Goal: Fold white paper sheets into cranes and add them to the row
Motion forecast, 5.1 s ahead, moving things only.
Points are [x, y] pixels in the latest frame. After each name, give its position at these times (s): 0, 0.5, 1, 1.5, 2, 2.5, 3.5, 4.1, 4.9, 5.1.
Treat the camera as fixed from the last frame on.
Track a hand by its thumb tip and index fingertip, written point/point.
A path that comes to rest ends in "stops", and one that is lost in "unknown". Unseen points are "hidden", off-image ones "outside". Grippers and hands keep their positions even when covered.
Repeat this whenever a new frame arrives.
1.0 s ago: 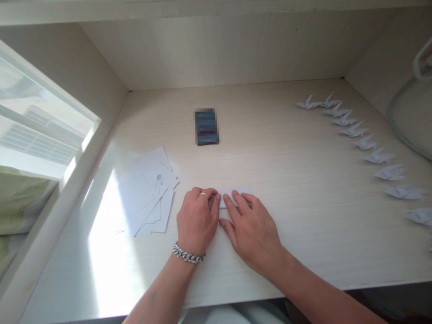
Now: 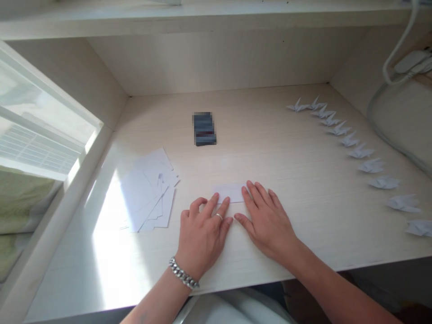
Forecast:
folded white paper: [227, 193] [228, 194] [228, 194] [230, 195] [232, 194] [238, 194] [225, 197] [219, 199] [223, 192] [221, 192]
left hand: [228, 218]/[229, 201] [214, 226]/[216, 206] [225, 225]/[228, 206] [223, 226]/[228, 207] [224, 214]/[228, 207] [229, 208]/[227, 211] [222, 187]/[220, 189] [215, 192]/[214, 195] [216, 187]/[212, 189] [216, 186]/[212, 186]
right hand: [236, 215]/[242, 190] [218, 230]/[222, 204] [236, 223]/[238, 200] [226, 226]/[226, 203] [232, 223]/[229, 204] [248, 212]/[244, 206] [227, 188]/[229, 193] [229, 189]/[230, 191] [233, 177]/[225, 187] [224, 186]/[227, 187]

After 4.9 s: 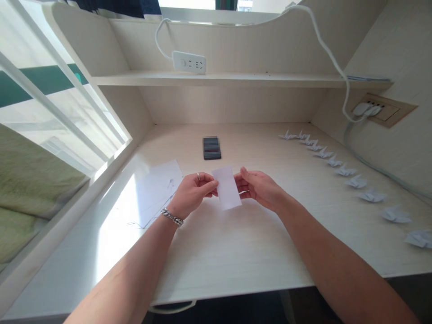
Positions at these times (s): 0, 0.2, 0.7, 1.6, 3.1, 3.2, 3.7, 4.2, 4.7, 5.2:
folded white paper: [227, 188] [225, 189] [227, 186] [216, 198] stops
left hand: [221, 182]/[217, 186] [222, 182]/[217, 185] [229, 196]/[224, 189] [221, 187]/[219, 187] [223, 191]/[224, 190] [223, 192]/[224, 191] [222, 191]/[224, 190] [222, 191]/[225, 191] [221, 184]/[222, 182] [225, 191]/[222, 188]
right hand: [236, 173]/[229, 185] [228, 182]/[230, 186] [231, 175]/[235, 181] [225, 187]/[228, 188] stops

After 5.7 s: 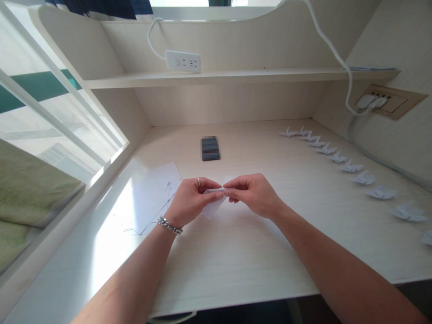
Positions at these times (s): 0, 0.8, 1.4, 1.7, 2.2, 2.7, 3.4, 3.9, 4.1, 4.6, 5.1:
right hand: [222, 192]/[222, 190] [222, 193]/[222, 193] [222, 193]/[224, 187] [222, 194]/[225, 187] [222, 193]/[223, 188] [222, 192]/[222, 188] [226, 188]/[227, 185] [224, 191]/[225, 191] [223, 194]/[222, 195] [223, 194]/[226, 201] [222, 193]/[225, 200]

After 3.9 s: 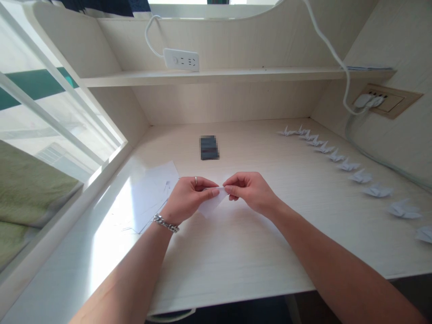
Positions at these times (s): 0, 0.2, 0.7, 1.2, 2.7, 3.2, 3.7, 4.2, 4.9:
folded white paper: [213, 202] [214, 203] [214, 204] [213, 204] [214, 200] [201, 191] [214, 200] stops
left hand: [221, 191]/[219, 192] [222, 192]/[219, 193] [221, 191]/[220, 185] [221, 190]/[218, 184] [221, 188]/[218, 195] [206, 180]/[203, 185] [219, 186]/[217, 193] [220, 188]/[219, 195] [219, 184]/[216, 191]
right hand: [223, 190]/[223, 190] [221, 193]/[221, 194] [221, 192]/[224, 200] [220, 192]/[224, 199] [220, 191]/[222, 196] [228, 183]/[231, 190] [224, 189]/[226, 195] [224, 191]/[226, 199] [224, 187]/[225, 191]

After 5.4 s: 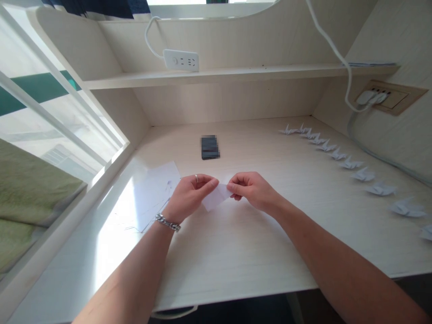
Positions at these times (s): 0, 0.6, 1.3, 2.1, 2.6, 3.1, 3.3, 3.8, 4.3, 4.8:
folded white paper: [216, 196] [214, 196] [212, 212] [216, 194] [209, 197] [216, 199] [217, 198] [210, 197] [220, 209] [219, 193]
left hand: [216, 181]/[216, 187] [217, 185]/[215, 191] [220, 195]/[220, 200] [218, 183]/[217, 189] [211, 185]/[208, 191] [212, 187]/[209, 193] [217, 186]/[215, 192] [213, 184]/[210, 190] [214, 196]/[214, 202] [224, 194]/[223, 191]
right hand: [228, 186]/[230, 192] [233, 192]/[232, 197] [226, 192]/[228, 197] [232, 184]/[233, 189] [237, 191]/[238, 195] [231, 190]/[233, 195] [232, 189]/[233, 194] [236, 189]/[237, 193] [230, 192]/[234, 198] [227, 190]/[230, 194]

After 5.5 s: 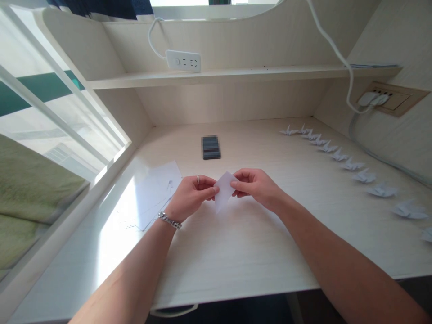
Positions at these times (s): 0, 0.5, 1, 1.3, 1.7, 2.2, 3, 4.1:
folded white paper: [224, 190] [218, 196] [219, 197] [220, 192] [216, 195] [219, 201] [220, 196] [219, 197]
left hand: [222, 189]/[220, 187] [217, 187]/[217, 185] [219, 190]/[220, 186] [218, 187]/[217, 185] [216, 186]/[216, 184] [221, 192]/[221, 189] [222, 184]/[220, 182] [223, 188]/[219, 179]
right hand: [229, 186]/[228, 187] [229, 191]/[222, 184] [221, 193]/[222, 190] [225, 188]/[219, 185] [229, 188]/[222, 183] [222, 191]/[218, 188] stops

